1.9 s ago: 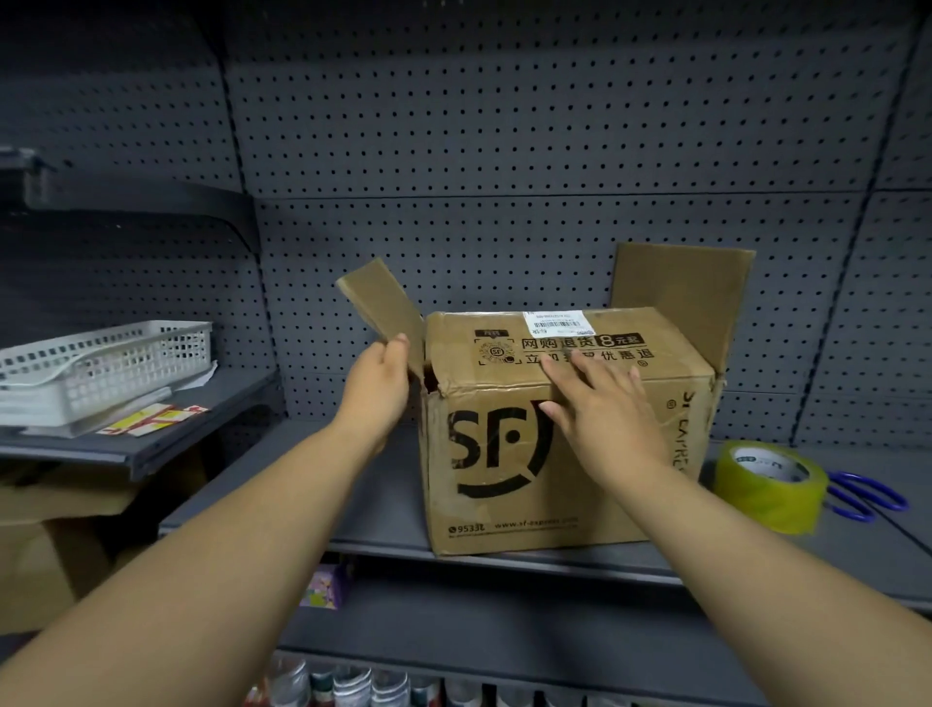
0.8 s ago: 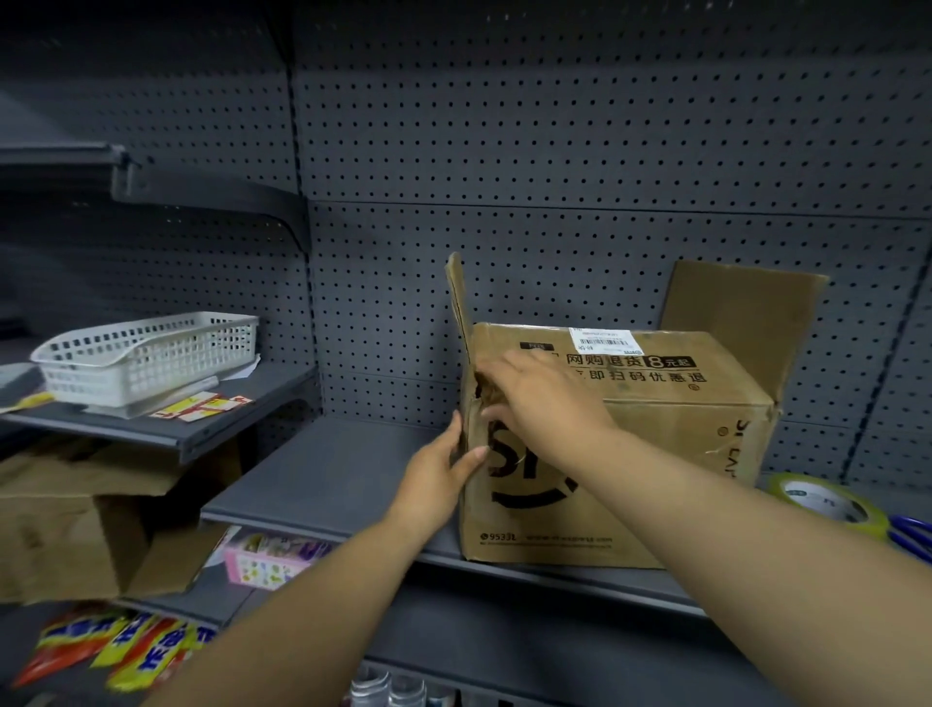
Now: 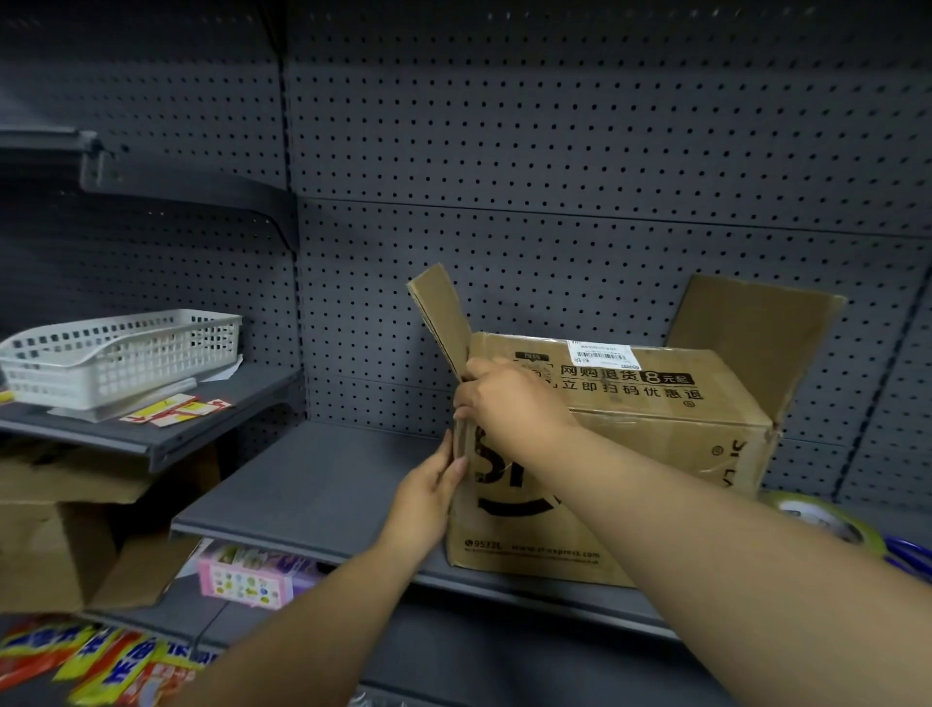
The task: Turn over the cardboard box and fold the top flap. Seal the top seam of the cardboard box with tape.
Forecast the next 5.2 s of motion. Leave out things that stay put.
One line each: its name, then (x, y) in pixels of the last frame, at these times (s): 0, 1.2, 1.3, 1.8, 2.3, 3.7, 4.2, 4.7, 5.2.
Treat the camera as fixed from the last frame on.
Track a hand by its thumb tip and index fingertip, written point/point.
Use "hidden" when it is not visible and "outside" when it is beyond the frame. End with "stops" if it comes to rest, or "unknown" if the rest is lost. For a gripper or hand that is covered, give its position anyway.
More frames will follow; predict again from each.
yellowish packing tape roll: (820, 529) (820, 529) (820, 529) (820, 529) (809, 546) (840, 454) (662, 451) (772, 499) (665, 505)
left hand: (462, 455)/(458, 422) (455, 444)/(454, 417) (457, 444)/(448, 417) (669, 472)/(667, 464) (881, 499)/(898, 516) (775, 327)/(777, 364) (628, 321)/(639, 360) (628, 446)/(647, 450) (535, 462)/(532, 458)
right hand: (457, 400)/(460, 398) (470, 411)/(459, 400) (475, 405)/(454, 390) (834, 434)/(814, 415) (867, 558)/(830, 539) (912, 531)/(873, 460) (731, 465)/(649, 450) (805, 504)/(812, 402) (700, 535)/(792, 435)

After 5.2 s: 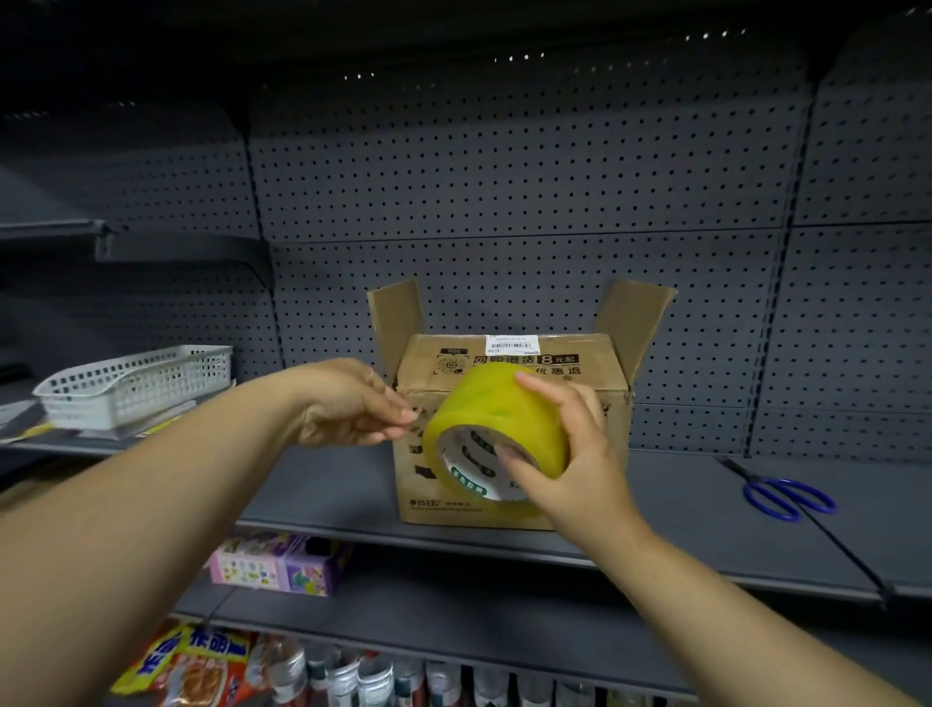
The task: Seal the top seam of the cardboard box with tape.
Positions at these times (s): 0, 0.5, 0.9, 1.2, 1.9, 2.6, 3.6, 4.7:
yellowish packing tape roll: (495, 439) (374, 456) (369, 477) (363, 499) (369, 493) (364, 490) (381, 494) (371, 501)
left hand: (414, 420)/(415, 419) (368, 398)/(353, 406) (388, 397)/(373, 403) (393, 392)/(376, 396) (400, 393)/(392, 394) (380, 396)/(403, 410) (388, 395)/(424, 394) (399, 413)/(390, 412)
right hand: (490, 446)/(512, 374) (329, 488)/(375, 401) (334, 477)/(351, 467) (332, 489)/(343, 480) (342, 483)/(349, 474) (352, 482)/(355, 474) (367, 487)/(376, 487) (346, 491)/(356, 490)

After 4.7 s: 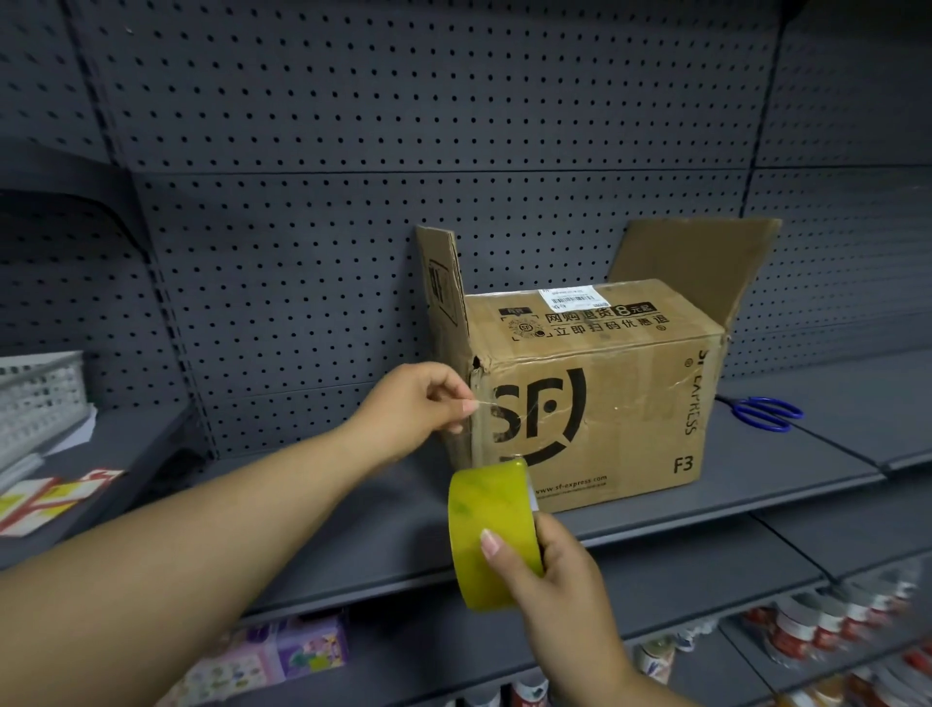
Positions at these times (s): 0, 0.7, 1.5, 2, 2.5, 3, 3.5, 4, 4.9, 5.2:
yellowish packing tape roll: (495, 534) (475, 486) (477, 485) (479, 489) (455, 487) (467, 506) (471, 495) (473, 505) (487, 532) (479, 527)
left hand: (474, 405)/(470, 406) (486, 359)/(469, 351) (473, 361)/(493, 378) (462, 379)/(514, 368) (455, 360)/(497, 360) (465, 361)/(501, 361) (464, 392)/(514, 394) (463, 395)/(508, 395) (477, 423)/(516, 399) (471, 426)/(506, 422)
right hand: (477, 533)/(476, 526) (463, 455)/(459, 460) (471, 450)/(463, 454) (490, 468)/(475, 475) (466, 453)/(454, 464) (482, 438)/(482, 466) (487, 416)/(486, 450) (473, 474)/(472, 470) (491, 445)/(509, 452) (470, 447)/(496, 459)

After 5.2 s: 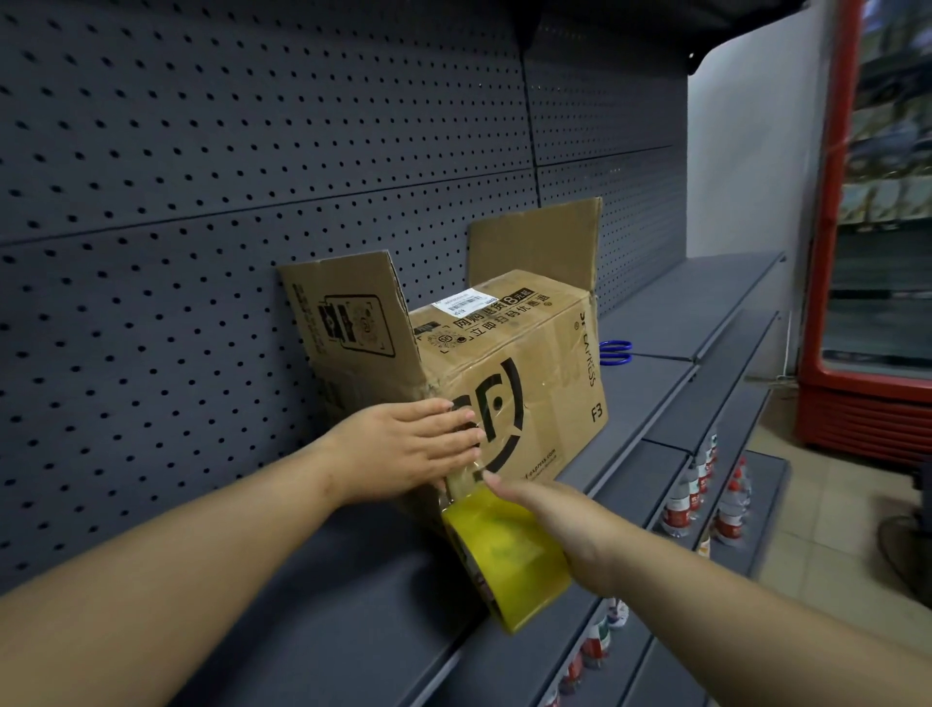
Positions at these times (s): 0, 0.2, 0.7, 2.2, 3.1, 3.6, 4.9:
yellowish packing tape roll: (507, 555) (509, 552) (505, 548) (546, 527) (560, 502) (560, 502) (556, 529)
left hand: (439, 460)/(465, 441) (447, 471)/(466, 435) (441, 465)/(458, 440) (453, 442)/(447, 385) (613, 337)/(577, 315) (625, 318)/(597, 295) (462, 477)/(446, 526)
right hand: (473, 477)/(477, 481) (502, 527)/(494, 544) (478, 512)/(472, 522) (511, 497)/(508, 515) (619, 345)/(616, 360) (611, 352)/(605, 356) unknown

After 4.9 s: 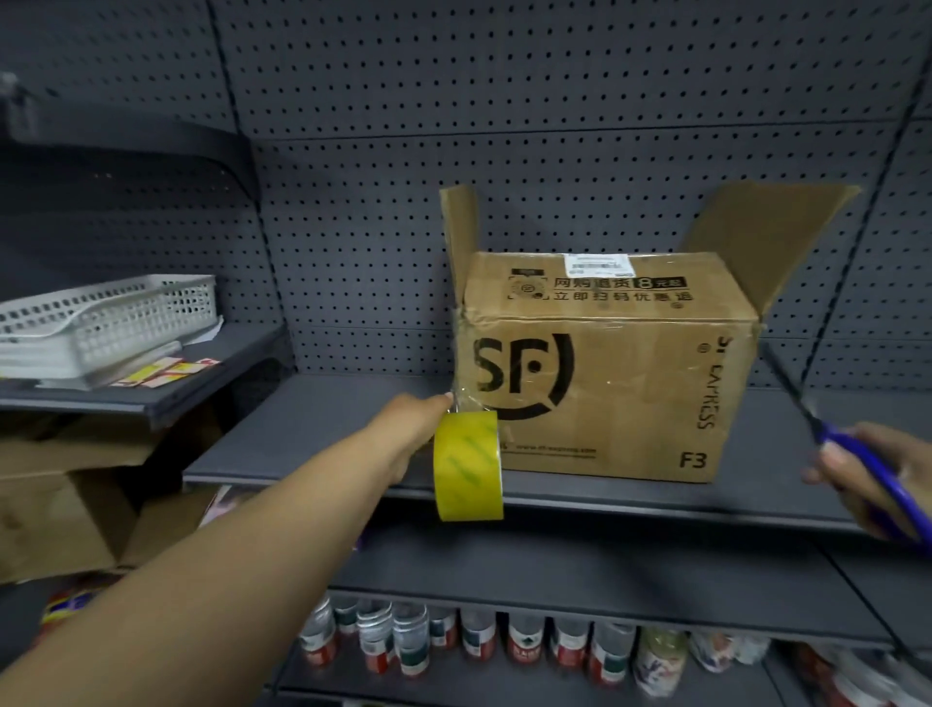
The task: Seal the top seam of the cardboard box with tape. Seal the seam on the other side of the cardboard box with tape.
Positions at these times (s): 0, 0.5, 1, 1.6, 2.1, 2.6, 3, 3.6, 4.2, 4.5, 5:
yellowish packing tape roll: (469, 465) (469, 468) (463, 479) (457, 474) (495, 533) (505, 524) (881, 559) (791, 411) (768, 409) stops
blue-handled scissors: hidden (580, 426) (542, 415) (528, 414) (510, 417) (649, 453) (931, 468) (870, 444) (869, 452) stops
left hand: (454, 390)/(440, 418) (461, 420)/(471, 426) (472, 421)/(477, 429) (467, 420)/(470, 430) (517, 470)/(520, 473) (528, 446)/(533, 452) (910, 508)/(905, 483) (837, 407)/(834, 404) (830, 428)/(813, 402) (808, 429)/(806, 385) (817, 426)/(808, 367)

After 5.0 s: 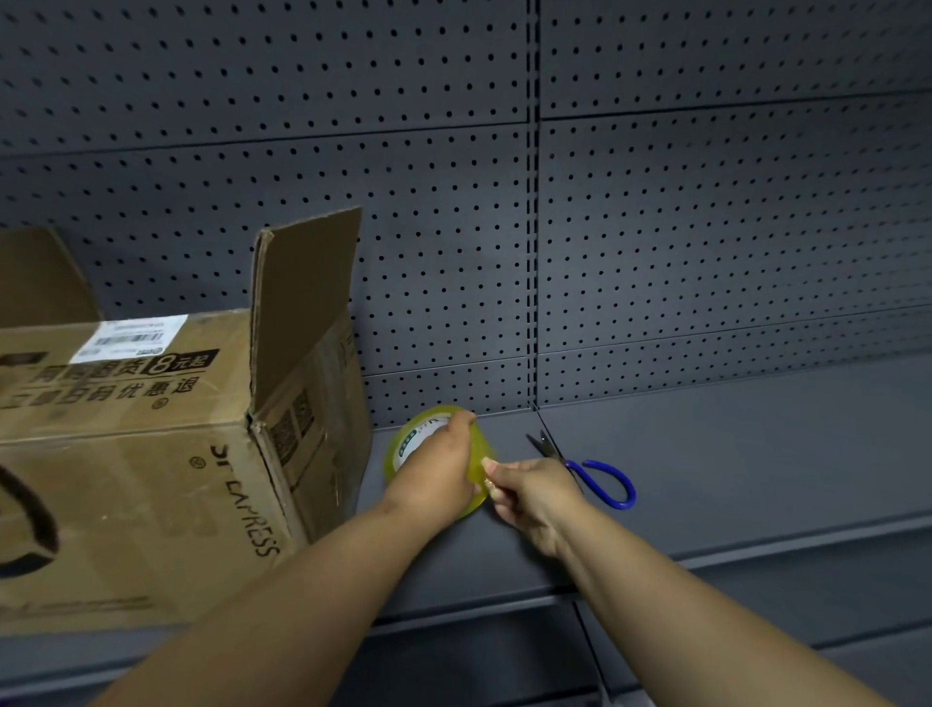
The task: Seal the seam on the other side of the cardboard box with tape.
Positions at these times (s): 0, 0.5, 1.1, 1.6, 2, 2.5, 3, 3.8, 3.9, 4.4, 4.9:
yellowish packing tape roll: (438, 462) (430, 467) (396, 489) (396, 489) hidden hidden hidden hidden hidden hidden hidden
left hand: (476, 479)/(472, 408) (457, 473)/(459, 429) (281, 514)/(299, 486) outside outside outside outside outside outside/(2, 496) outside outside
right hand: (481, 462)/(484, 474) (513, 450)/(543, 447) (174, 213)/(195, 243) outside outside outside outside outside outside outside outside

